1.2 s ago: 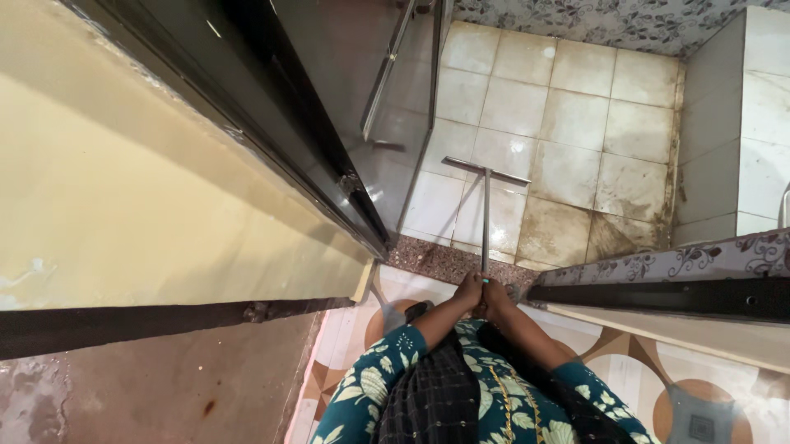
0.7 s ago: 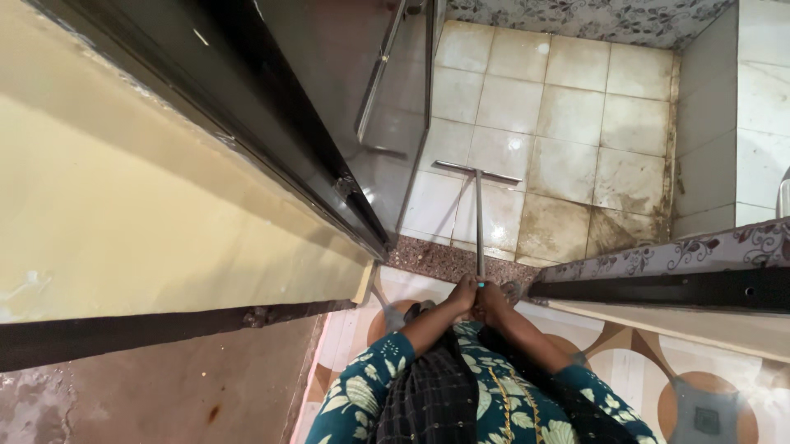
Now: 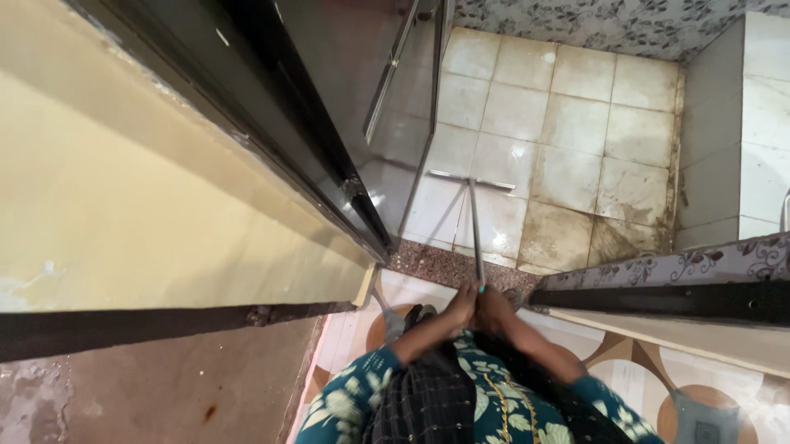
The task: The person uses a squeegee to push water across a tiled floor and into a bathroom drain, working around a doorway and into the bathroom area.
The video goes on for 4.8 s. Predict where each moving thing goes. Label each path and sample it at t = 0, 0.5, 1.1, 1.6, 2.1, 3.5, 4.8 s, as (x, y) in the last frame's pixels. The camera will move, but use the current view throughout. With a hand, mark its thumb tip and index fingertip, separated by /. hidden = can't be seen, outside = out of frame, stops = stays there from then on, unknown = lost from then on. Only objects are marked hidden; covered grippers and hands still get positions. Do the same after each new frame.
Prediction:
long-handled floor squeegee: (475, 222) (473, 213) (460, 228) (475, 220) (474, 213) (479, 226) (507, 196)
left hand: (478, 283)/(484, 284) (483, 277)/(483, 280) (475, 307)/(469, 286) (483, 310)/(478, 282) (484, 263)/(483, 249) (479, 324)/(475, 288) (506, 280)/(503, 270)
right hand: (465, 290)/(463, 291) (459, 298)/(464, 291) (470, 292)/(459, 295) (487, 275)/(475, 277) (483, 247)/(470, 247) (487, 293)/(469, 288) (512, 251)/(496, 262)

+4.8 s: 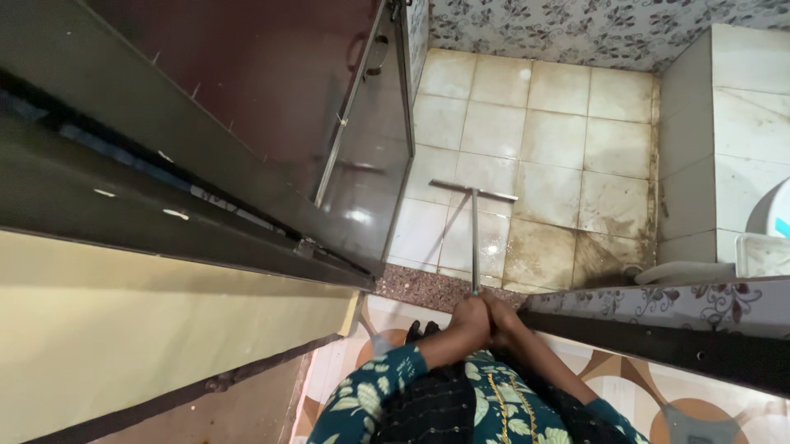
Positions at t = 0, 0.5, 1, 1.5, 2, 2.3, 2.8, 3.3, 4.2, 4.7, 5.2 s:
long-handled floor squeegee: (475, 231) (482, 220) (489, 206) (491, 195) (487, 190) (485, 203) (471, 238) (462, 258) (469, 268) (465, 290) (455, 290)
left hand: (481, 317)/(478, 305) (490, 305)/(490, 294) (499, 288)/(500, 276) (501, 280)/(498, 271) (499, 263)/(495, 257) (493, 283)/(491, 283) (483, 324)/(481, 319) (488, 345)/(485, 331) (483, 344)/(476, 336) (496, 362)/(492, 353) (485, 367)/(484, 357)
right hand: (482, 290)/(468, 301) (484, 280)/(474, 285) (495, 269)/(485, 273) (497, 252)/(485, 256) (489, 244)/(481, 249) (487, 265)/(477, 271) (480, 290)/(471, 293) (471, 328)/(461, 332) (465, 321)/(461, 331) (467, 334)/(467, 343) (458, 335)/(459, 345)

